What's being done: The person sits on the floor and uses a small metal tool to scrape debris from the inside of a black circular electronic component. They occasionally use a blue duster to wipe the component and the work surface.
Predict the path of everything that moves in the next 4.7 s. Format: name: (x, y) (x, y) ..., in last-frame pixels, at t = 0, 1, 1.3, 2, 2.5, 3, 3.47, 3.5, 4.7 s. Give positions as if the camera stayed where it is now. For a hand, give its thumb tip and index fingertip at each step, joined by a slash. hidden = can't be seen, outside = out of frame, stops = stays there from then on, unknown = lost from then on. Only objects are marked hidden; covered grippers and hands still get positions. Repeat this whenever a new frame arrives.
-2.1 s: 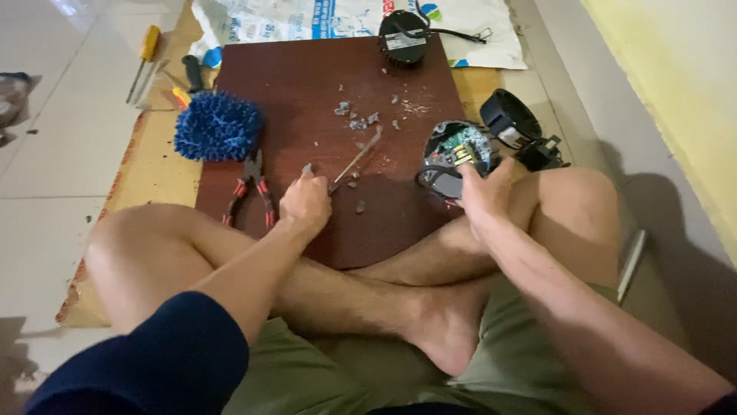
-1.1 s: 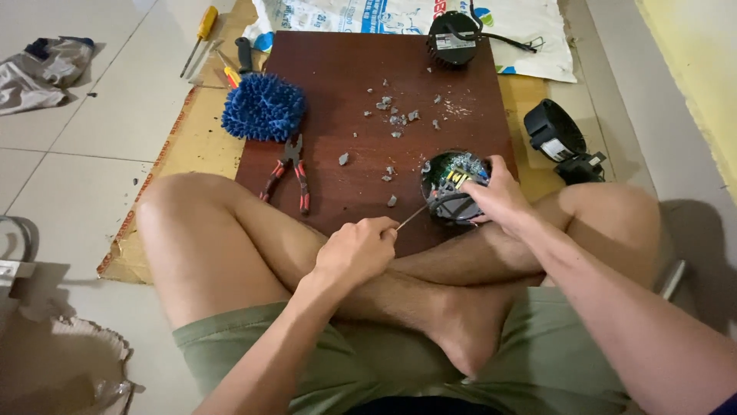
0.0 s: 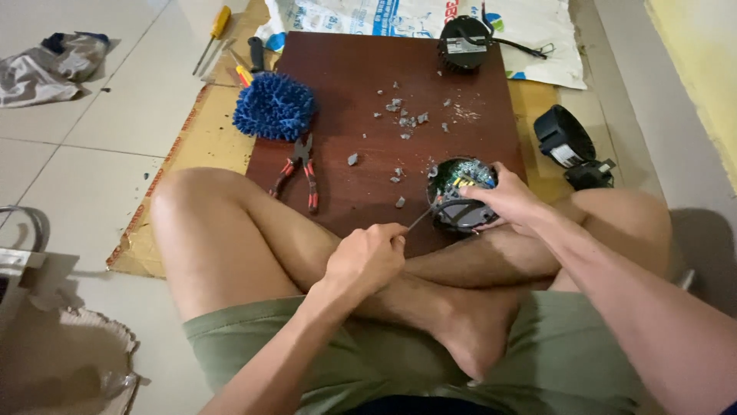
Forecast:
thin metal screwdriver with dark blue handle: (410, 226) (430, 220) (437, 220) (422, 211) (412, 212) (413, 215) (417, 215) (417, 216) (420, 221)
left hand: (397, 240)/(406, 240) (424, 241)/(426, 238) (437, 241)/(434, 237) (403, 226)/(408, 225) (402, 222)/(408, 218) (408, 231)/(410, 226) (408, 225)/(415, 221) (410, 226)/(416, 221) (415, 232)/(418, 225)
right hand: (474, 189)/(491, 175) (462, 194)/(480, 169) (469, 191)/(493, 168) (449, 189)/(475, 175) (456, 187)/(486, 170) (461, 189)/(488, 173) (464, 193)/(487, 177) (464, 193)/(487, 177) (463, 190)/(496, 177)

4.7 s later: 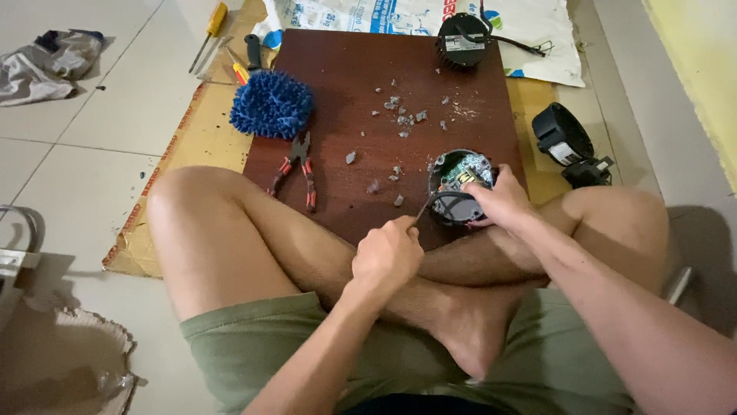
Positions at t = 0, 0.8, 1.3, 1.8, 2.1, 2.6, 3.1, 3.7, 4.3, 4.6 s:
left hand: (410, 231)/(414, 225) (395, 234)/(406, 230) (392, 241)/(404, 234) (398, 243)/(407, 238) (413, 249)/(416, 246) (429, 240)/(429, 235) (406, 221)/(412, 220) (399, 228)/(405, 223) (394, 234)/(400, 233) (402, 233)/(408, 226)
right hand: (458, 189)/(491, 176) (453, 192)/(474, 174) (463, 189)/(483, 176) (457, 193)/(475, 174) (455, 198)/(469, 177) (464, 194)/(481, 171) (452, 192)/(480, 171) (456, 194)/(476, 175) (447, 202)/(473, 168) (458, 193)/(476, 173)

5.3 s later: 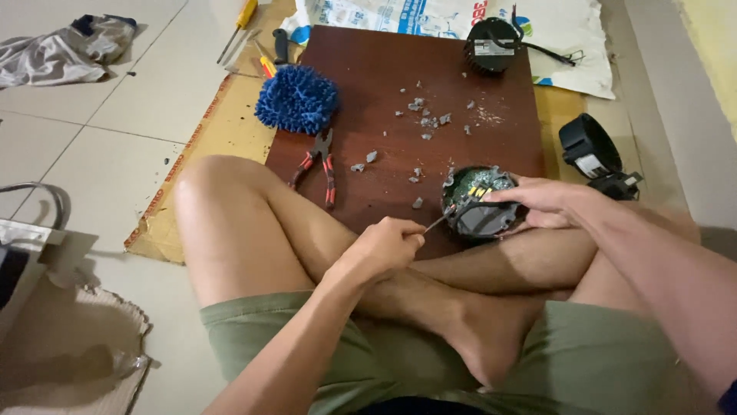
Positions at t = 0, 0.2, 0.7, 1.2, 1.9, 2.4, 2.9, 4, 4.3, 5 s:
round black housing with exposed circuit board: (480, 202) (480, 200) (486, 192) (493, 189) (492, 187) (491, 193) (483, 198) (484, 194) (483, 192) (482, 201)
thin metal screwdriver with dark blue handle: (428, 227) (431, 223) (448, 224) (461, 216) (468, 211) (445, 216) (424, 218) (447, 221) (431, 213) (421, 219)
left hand: (417, 236)/(424, 231) (422, 235)/(427, 229) (440, 240)/(442, 234) (459, 226)/(455, 222) (467, 222)/(466, 219) (437, 226)/(441, 222) (411, 227)/(418, 223) (435, 254)/(436, 233) (426, 223)/(428, 219) (408, 226)/(415, 225)
right hand: (477, 200)/(483, 181) (484, 200)/(484, 187) (487, 191)/(499, 175) (495, 186)/(529, 177) (497, 186)/(527, 178) (489, 193)/(516, 175) (487, 197)/(502, 176) (484, 191)/(503, 174) (480, 191)/(503, 175) (473, 199)/(508, 170)

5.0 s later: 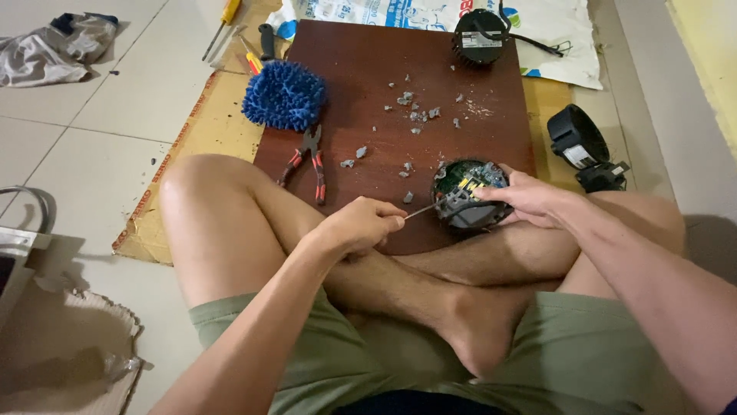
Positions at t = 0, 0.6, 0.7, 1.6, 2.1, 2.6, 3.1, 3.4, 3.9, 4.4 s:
thin metal screwdriver with dark blue handle: (411, 214) (417, 219) (410, 221) (406, 222) (417, 221) (434, 217) (420, 205) (416, 216) (419, 220) (423, 217)
left hand: (397, 222)/(405, 221) (405, 232)/(412, 229) (399, 230)/(407, 228) (394, 230)/(404, 229) (411, 234)/(415, 230) (431, 232)/(427, 225) (417, 220)/(420, 212) (406, 226)/(415, 220) (410, 229)/(419, 222) (416, 227)/(423, 221)
right hand: (461, 193)/(497, 164) (462, 195)/(471, 175) (461, 196)/(470, 177) (458, 200)/(477, 173) (471, 195)/(491, 167) (478, 186)/(508, 172) (462, 190)/(486, 175) (465, 190)/(490, 171) stops

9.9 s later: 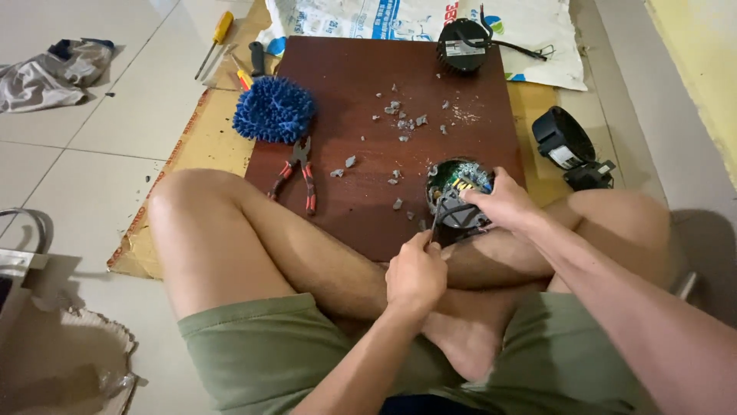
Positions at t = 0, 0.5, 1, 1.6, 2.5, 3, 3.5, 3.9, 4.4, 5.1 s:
thin metal screwdriver with dark blue handle: (432, 235) (413, 221) (404, 228) (407, 222) (403, 227) (407, 230) (428, 224) (430, 222) (427, 214) (407, 216)
left hand: (433, 244)/(431, 235) (408, 232)/(415, 227) (394, 241)/(404, 235) (397, 236)/(406, 231) (399, 240)/(408, 234) (396, 242)/(404, 238) (421, 247)/(419, 234) (425, 238)/(423, 225) (424, 237)/(421, 222) (404, 214)/(409, 214)
right hand: (467, 195)/(493, 176) (457, 191)/(497, 175) (457, 195)/(475, 182) (456, 200)/(479, 177) (455, 197)/(479, 182) (453, 198)/(477, 185) (456, 192)/(493, 176) (467, 188)/(501, 180) (462, 190)/(489, 175) (471, 184)/(506, 170)

